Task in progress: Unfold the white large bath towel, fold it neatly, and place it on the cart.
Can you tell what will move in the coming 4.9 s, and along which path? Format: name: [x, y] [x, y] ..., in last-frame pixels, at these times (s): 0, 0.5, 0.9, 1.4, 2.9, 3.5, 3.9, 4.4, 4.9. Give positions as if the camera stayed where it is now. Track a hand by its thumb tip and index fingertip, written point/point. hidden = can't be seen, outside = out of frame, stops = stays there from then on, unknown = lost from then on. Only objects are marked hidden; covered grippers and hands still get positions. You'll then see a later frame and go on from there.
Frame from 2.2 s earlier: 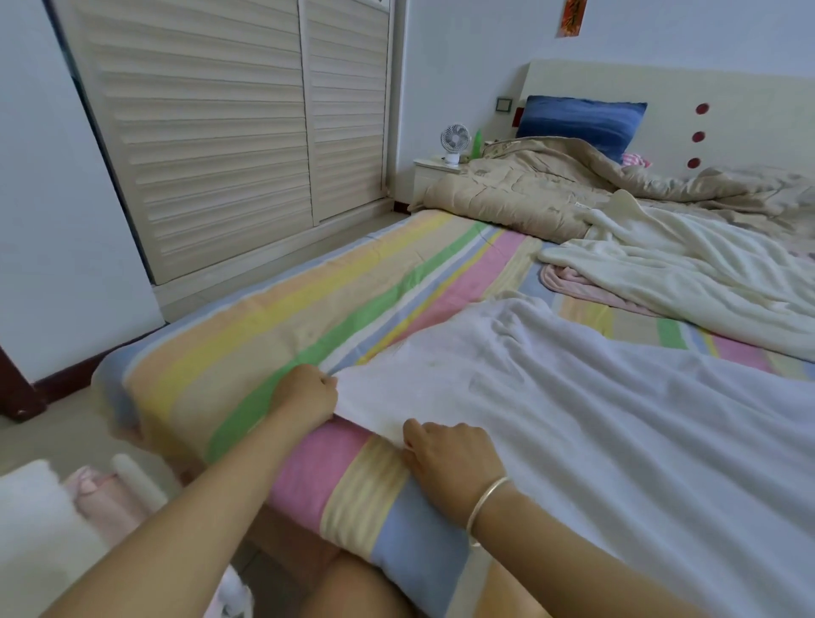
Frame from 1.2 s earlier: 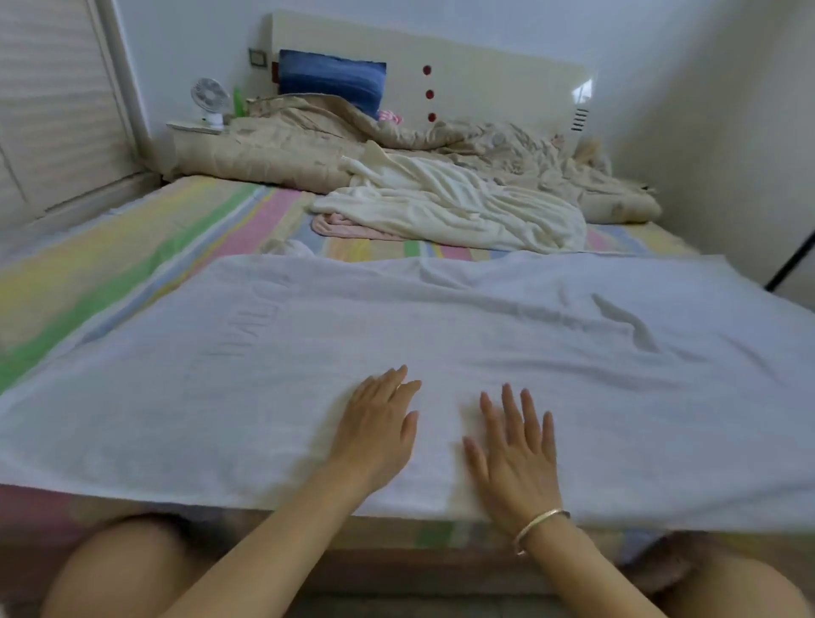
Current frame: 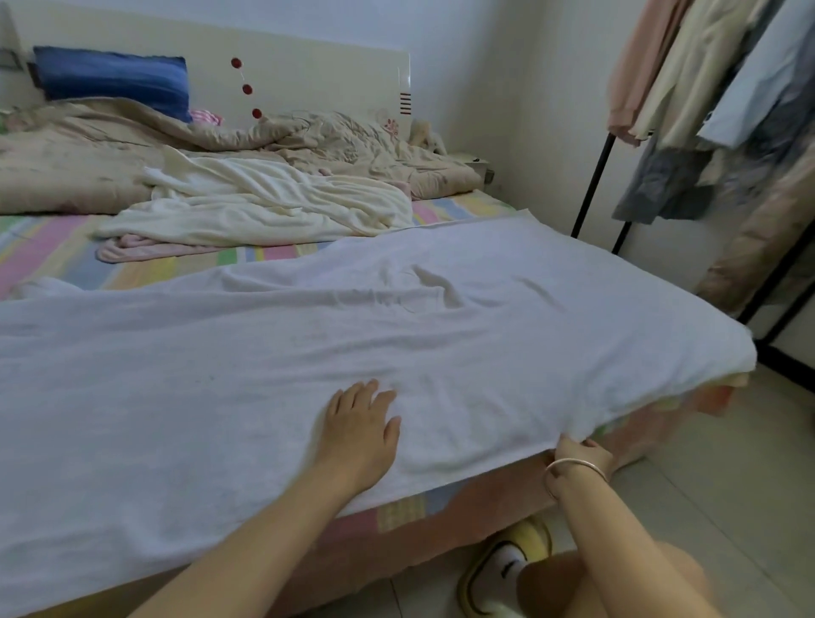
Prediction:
large white bath towel: [357, 357] [294, 359] [249, 332] [157, 329] [95, 295] [105, 299] [101, 296] [92, 292] [98, 287]
left hand: [396, 409]/[391, 380] [222, 387]/[228, 375] outside outside outside stops
right hand: [552, 436]/[555, 441] [341, 372]/[366, 351] [14, 346]/[40, 335] [69, 309]/[72, 317] [26, 225]/[27, 215] [50, 263]/[59, 260] [48, 239]/[58, 244] [31, 255]/[50, 245] [32, 256]/[42, 243]

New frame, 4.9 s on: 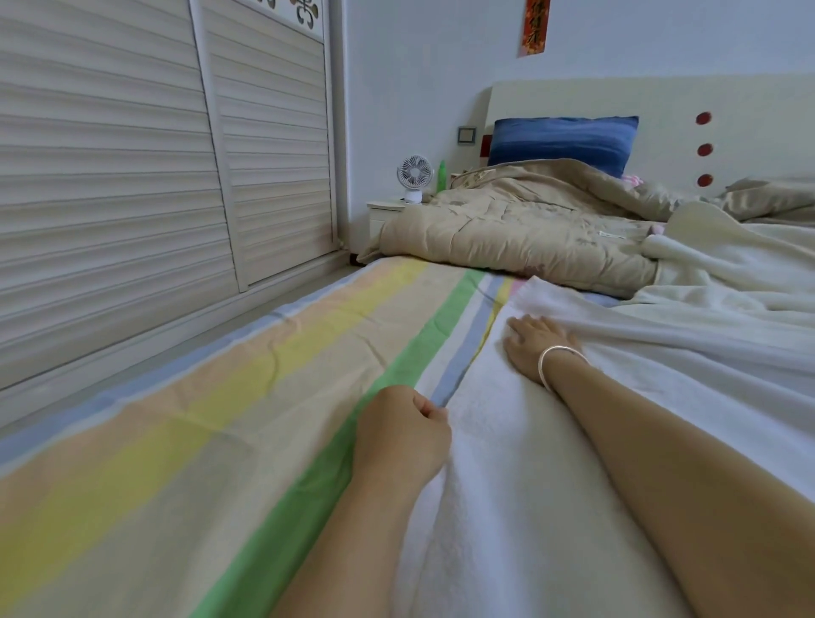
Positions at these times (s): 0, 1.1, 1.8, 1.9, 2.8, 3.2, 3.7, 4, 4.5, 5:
large white bath towel: [649, 452] hidden hidden hidden hidden outside outside outside outside outside

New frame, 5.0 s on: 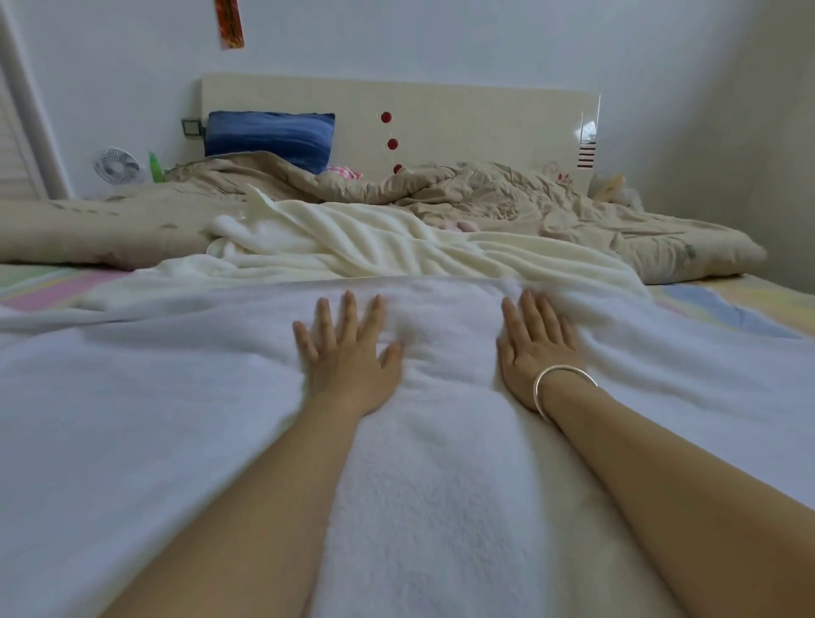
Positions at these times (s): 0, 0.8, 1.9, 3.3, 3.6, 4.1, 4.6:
large white bath towel: [439, 440] outside outside outside outside outside outside

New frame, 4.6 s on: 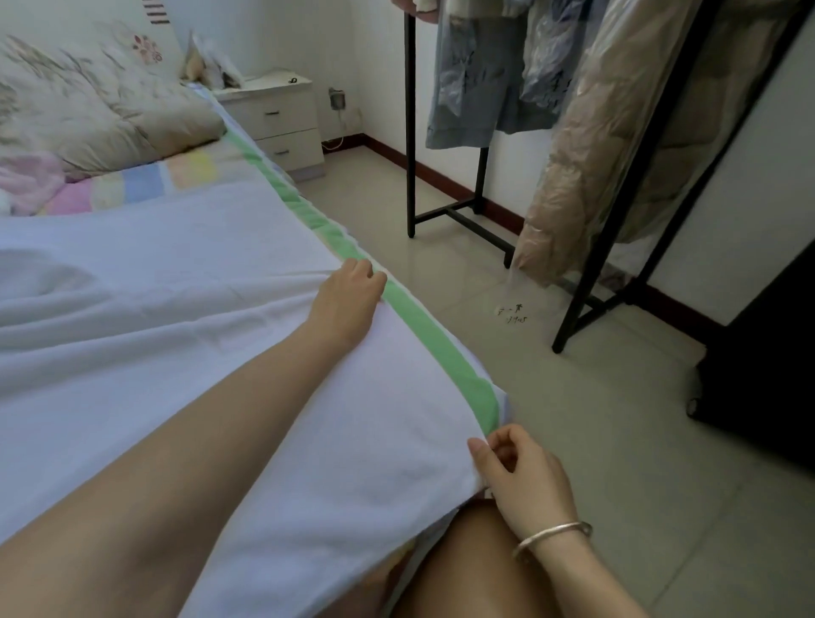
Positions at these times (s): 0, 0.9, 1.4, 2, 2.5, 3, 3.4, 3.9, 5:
large white bath towel: [223, 363] [150, 422] [118, 430] [141, 423] [141, 419] [120, 424] [120, 424] [96, 373] [79, 340]
left hand: [360, 293]/[368, 292] outside outside outside unknown
right hand: [469, 440]/[487, 453] outside outside outside outside [192, 571]/[178, 517] [195, 369]/[210, 380] [153, 310]/[175, 299] [218, 231]/[203, 217]

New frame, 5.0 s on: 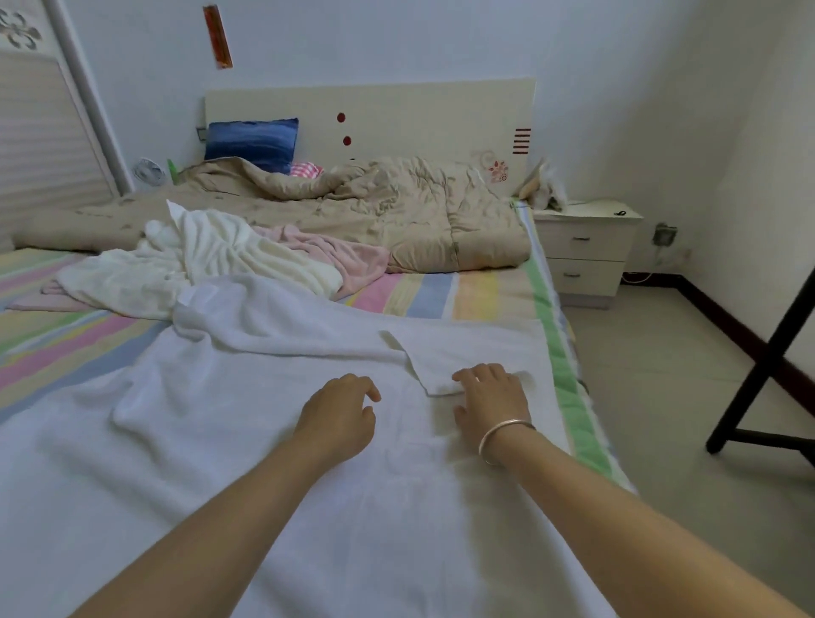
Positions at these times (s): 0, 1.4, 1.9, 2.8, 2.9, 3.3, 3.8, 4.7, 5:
large white bath towel: [299, 440] [393, 399] [368, 416] outside outside outside [138, 520] [264, 390] [275, 392]
left hand: [367, 398]/[377, 388] [392, 323]/[394, 324] [465, 343]/[459, 326] outside outside outside outside [148, 344]/[156, 346] [142, 339]/[149, 347]
right hand: [462, 400]/[458, 373] [522, 338]/[532, 343] [530, 337]/[548, 319] outside outside outside outside/[51, 475] [198, 286]/[212, 279] [215, 270]/[232, 275]

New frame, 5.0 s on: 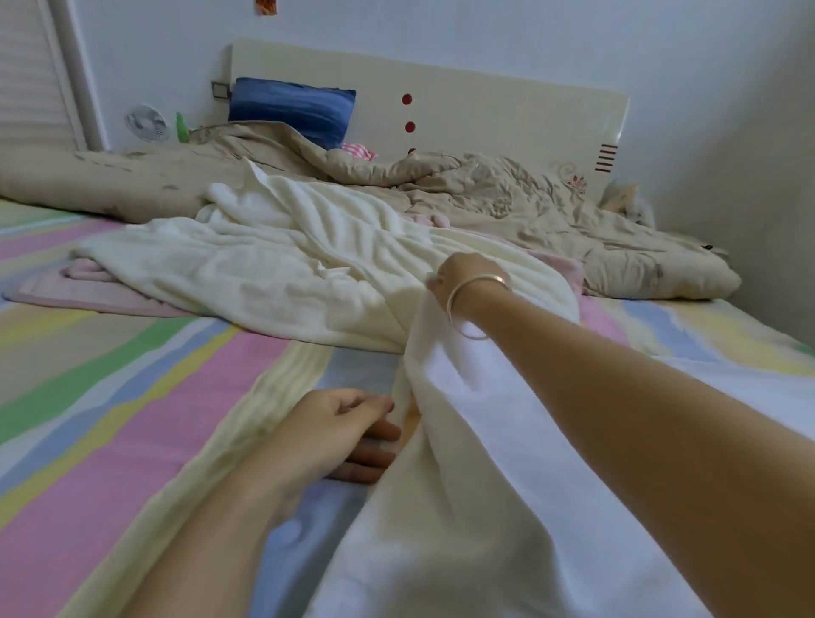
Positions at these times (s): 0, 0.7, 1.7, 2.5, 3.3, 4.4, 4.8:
large white bath towel: [560, 484] [540, 431] outside outside hidden outside outside
left hand: [388, 394]/[398, 408] [364, 436]/[372, 451] [458, 427]/[429, 255] outside unknown
right hand: [440, 272]/[450, 282] [425, 273]/[425, 251] [456, 401]/[460, 393] outside unknown

